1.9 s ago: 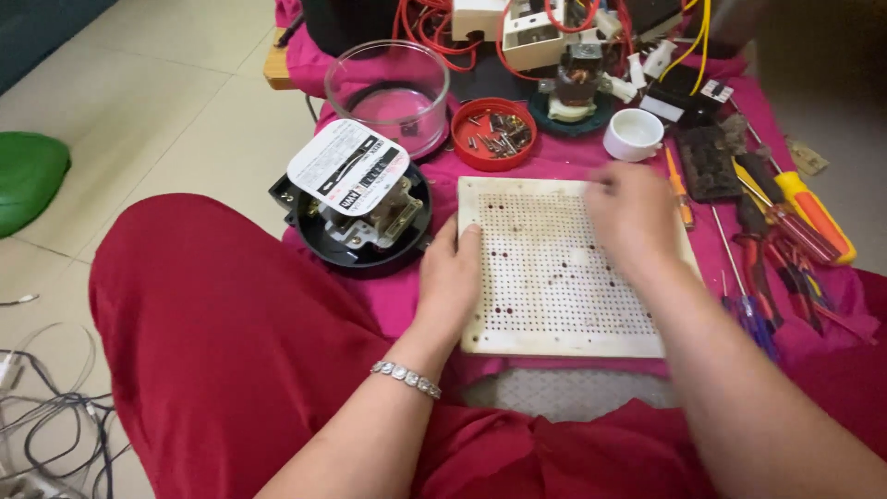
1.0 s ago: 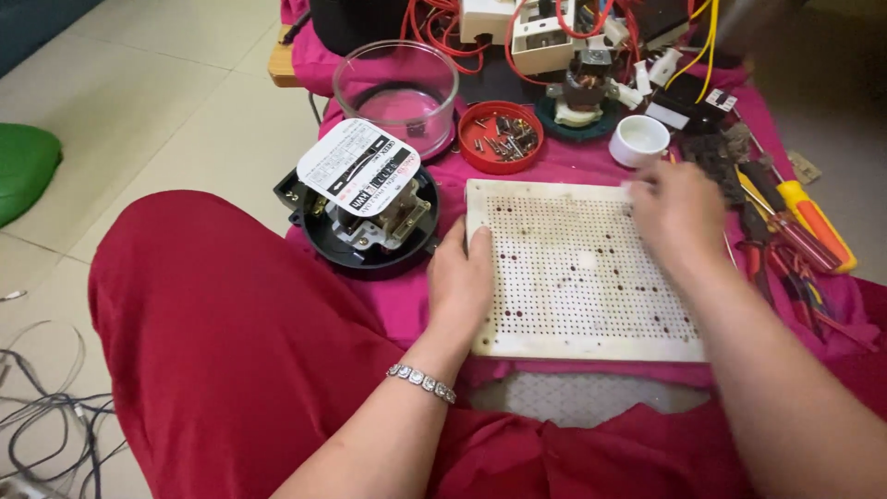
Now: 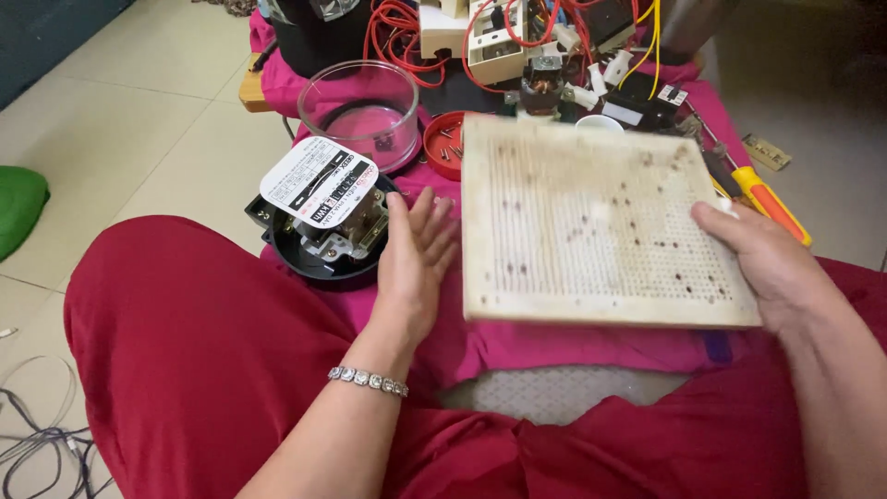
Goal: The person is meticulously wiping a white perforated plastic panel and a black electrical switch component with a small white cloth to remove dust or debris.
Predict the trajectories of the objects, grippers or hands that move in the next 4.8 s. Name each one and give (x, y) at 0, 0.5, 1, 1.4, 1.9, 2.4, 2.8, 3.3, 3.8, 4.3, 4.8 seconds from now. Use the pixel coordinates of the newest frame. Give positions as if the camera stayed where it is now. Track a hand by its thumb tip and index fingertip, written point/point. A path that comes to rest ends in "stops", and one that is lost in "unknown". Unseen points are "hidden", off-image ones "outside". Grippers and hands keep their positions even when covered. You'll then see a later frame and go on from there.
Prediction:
white perforated plastic panel: (599, 222) (601, 234) (587, 200) (599, 169) (610, 255) (563, 286) (568, 287) (561, 295) (551, 288) stops
small white cloth: (725, 208) (731, 203) (770, 184) (810, 164) (795, 199) (731, 227) (635, 232) (549, 236) (470, 228) (618, 237) (618, 246)
left hand: (389, 199)/(435, 189) (415, 195)/(439, 189) (449, 198)/(475, 192) (381, 169)/(479, 150) (470, 241)/(472, 149) (450, 212)/(467, 211) (453, 226)/(472, 221) (455, 228)/(474, 240) (448, 227)/(468, 242) (436, 233)/(460, 247) (449, 236)/(455, 227)
right hand: (703, 214)/(691, 217) (710, 210)/(700, 217) (759, 164)/(722, 146) (788, 176)/(756, 141) (807, 189)/(793, 154) (730, 215)/(706, 195) (616, 245)/(658, 207) (544, 245)/(543, 235) (475, 239)/(478, 230) (630, 250)/(630, 237) (631, 254)/(629, 243)

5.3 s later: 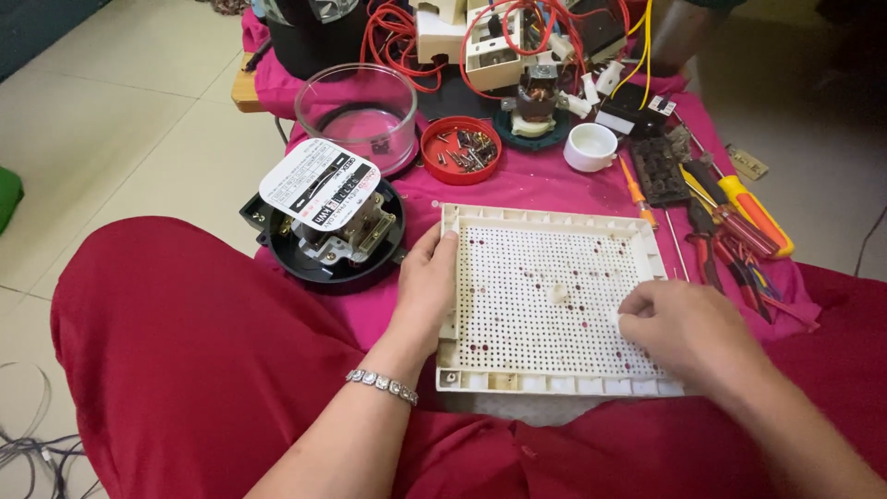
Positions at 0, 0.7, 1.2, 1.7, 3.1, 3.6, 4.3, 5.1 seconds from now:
white perforated plastic panel: (557, 295) (552, 260) (564, 260) (538, 271) stops
small white cloth: (651, 243) (710, 235) hidden hidden (577, 272) (583, 216) (473, 232) (505, 205)
black rectangular switch component: (658, 171) (658, 171) (658, 171) (658, 171) (535, 214) (480, 217) (478, 222) (489, 240)
left hand: (450, 238)/(454, 229) (436, 215)/(447, 204) (440, 214)/(450, 207) (517, 257)/(492, 190) (515, 218)/(516, 187) (459, 205)/(514, 194) (455, 203)/(483, 196) (476, 202)/(503, 199)
right hand: (631, 330)/(629, 323) (723, 217)/(696, 219) (701, 209)/(690, 213) (693, 193)/(698, 202) (553, 261)/(566, 257) (598, 214)/(579, 206) (481, 239)/(483, 236) (505, 222)/(512, 211)

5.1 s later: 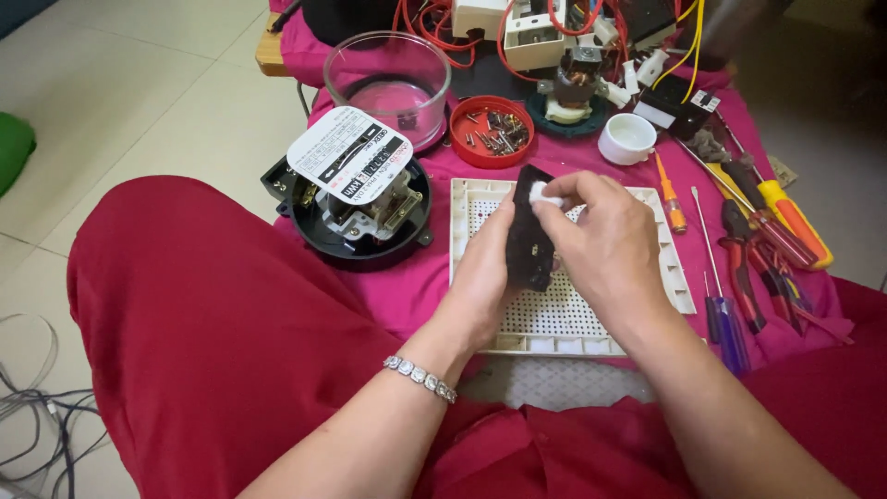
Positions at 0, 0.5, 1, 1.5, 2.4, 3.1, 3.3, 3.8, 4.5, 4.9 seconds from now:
small white cloth: (542, 194) (534, 199) (534, 195) (525, 213) (533, 209) (545, 206) (549, 205) (557, 202) (573, 209) (538, 217)
black rectangular switch component: (531, 229) (531, 225) (524, 215) (516, 212) (522, 209) (547, 198) (557, 199) (523, 212) (528, 215) (514, 215)
left hand: (512, 188)/(537, 188) (509, 191)/(530, 181) (504, 192)/(515, 168) (495, 195)/(504, 166) (501, 193)/(508, 156) (539, 210)/(540, 161) (551, 221)/(554, 166) (497, 197)/(507, 163) (505, 196)/(512, 169) (494, 197)/(500, 176)
right hand: (540, 212)/(548, 201) (536, 208)/(543, 205) (545, 202)/(550, 195) (526, 224)/(533, 224) (537, 215)/(541, 213) (555, 205)/(550, 203) (568, 205)/(561, 204) (562, 207)/(567, 199) (574, 201)/(569, 200) (535, 229)/(538, 215)

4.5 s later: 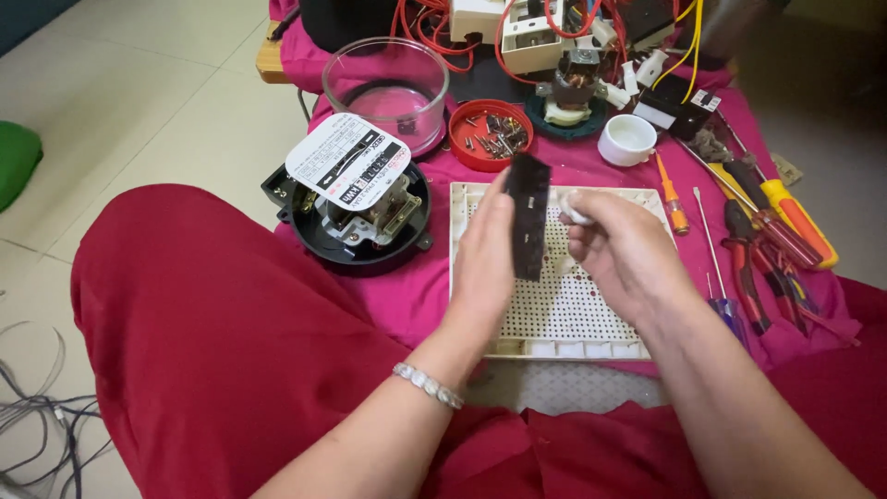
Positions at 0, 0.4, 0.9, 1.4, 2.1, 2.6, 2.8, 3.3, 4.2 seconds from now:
small white cloth: (574, 209) (539, 217) (562, 219) (519, 209) (518, 206) (512, 222) (508, 226) (550, 192) (507, 243)
left hand: (505, 197)/(513, 170) (495, 198)/(500, 177) (529, 205)/(532, 170) (502, 191)/(527, 187) (508, 197)/(536, 207) (499, 191)/(528, 195) (499, 199)/(529, 194) (490, 192)/(521, 184) (492, 195)/(512, 171)
right hand: (575, 202)/(570, 200) (536, 230)/(539, 215) (547, 224)/(551, 212) (529, 222)/(524, 212) (525, 215)/(524, 206) (522, 232)/(519, 220) (518, 235)/(512, 225) (559, 200)/(561, 190) (516, 244)/(513, 242)

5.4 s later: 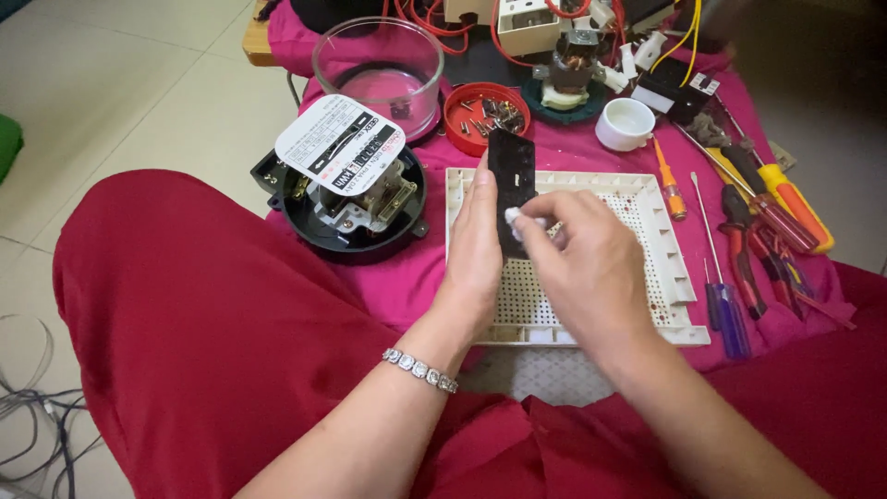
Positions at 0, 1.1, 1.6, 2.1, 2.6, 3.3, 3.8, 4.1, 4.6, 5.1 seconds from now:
small white cloth: (517, 220) (541, 220) (539, 216) (548, 214) (536, 212) (515, 230) (524, 225) (496, 248) (510, 255) (538, 212)
black rectangular switch component: (513, 193) (517, 195) (519, 197) (530, 199) (509, 195) (503, 189) (498, 184) (496, 184) (507, 188) (492, 183)
left hand: (488, 177)/(496, 150) (495, 183)/(495, 149) (493, 183)/(496, 151) (514, 184)/(515, 144) (481, 170)/(485, 161) (475, 169)/(481, 139) (471, 164)/(482, 137) (468, 169)/(480, 141) (477, 173)/(487, 145) (452, 166)/(491, 169)
right hand: (525, 224)/(525, 219) (545, 228)/(545, 229) (545, 222)/(545, 220) (549, 223)/(553, 222) (542, 212)/(547, 191) (524, 233)/(523, 228) (539, 228)/(536, 219) (509, 250)/(498, 243) (516, 244)/(498, 246) (556, 215)/(549, 197)

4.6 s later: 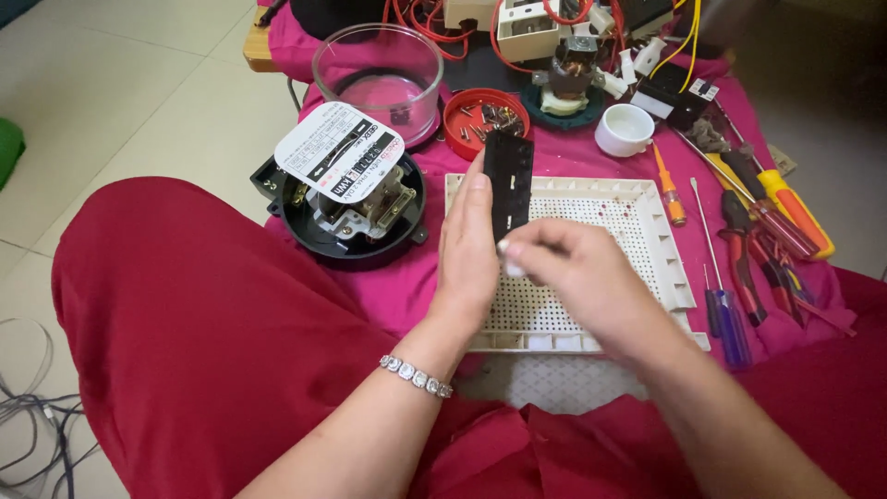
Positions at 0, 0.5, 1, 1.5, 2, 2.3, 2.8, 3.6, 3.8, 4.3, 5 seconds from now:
small white cloth: (511, 259) (539, 217) (574, 183) (578, 182) (581, 190) (581, 189) (594, 169) (595, 184) (623, 174) (498, 225) (555, 172)
black rectangular switch component: (509, 193) (494, 188) (548, 218) (565, 238) (560, 241) (556, 241) (555, 240) (559, 233) (557, 232) (509, 228) (536, 236)
left hand: (479, 178)/(488, 150) (453, 170)/(492, 173) (521, 190)/(535, 168) (540, 211)/(561, 186) (539, 210)/(554, 195) (547, 214)/(551, 187) (540, 209)/(550, 205) (548, 202)/(558, 194) (527, 208)/(558, 215) (495, 206)/(504, 190) (526, 208)/(532, 190)
right hand: (517, 249)/(499, 250) (557, 220)/(550, 201) (582, 194)/(587, 177) (584, 188)/(578, 172) (579, 197)/(578, 186) (572, 193)/(572, 181) (599, 169)/(592, 160) (598, 168)/(588, 173) (639, 163)/(618, 164) (506, 225)/(507, 221) (557, 170)/(560, 165)

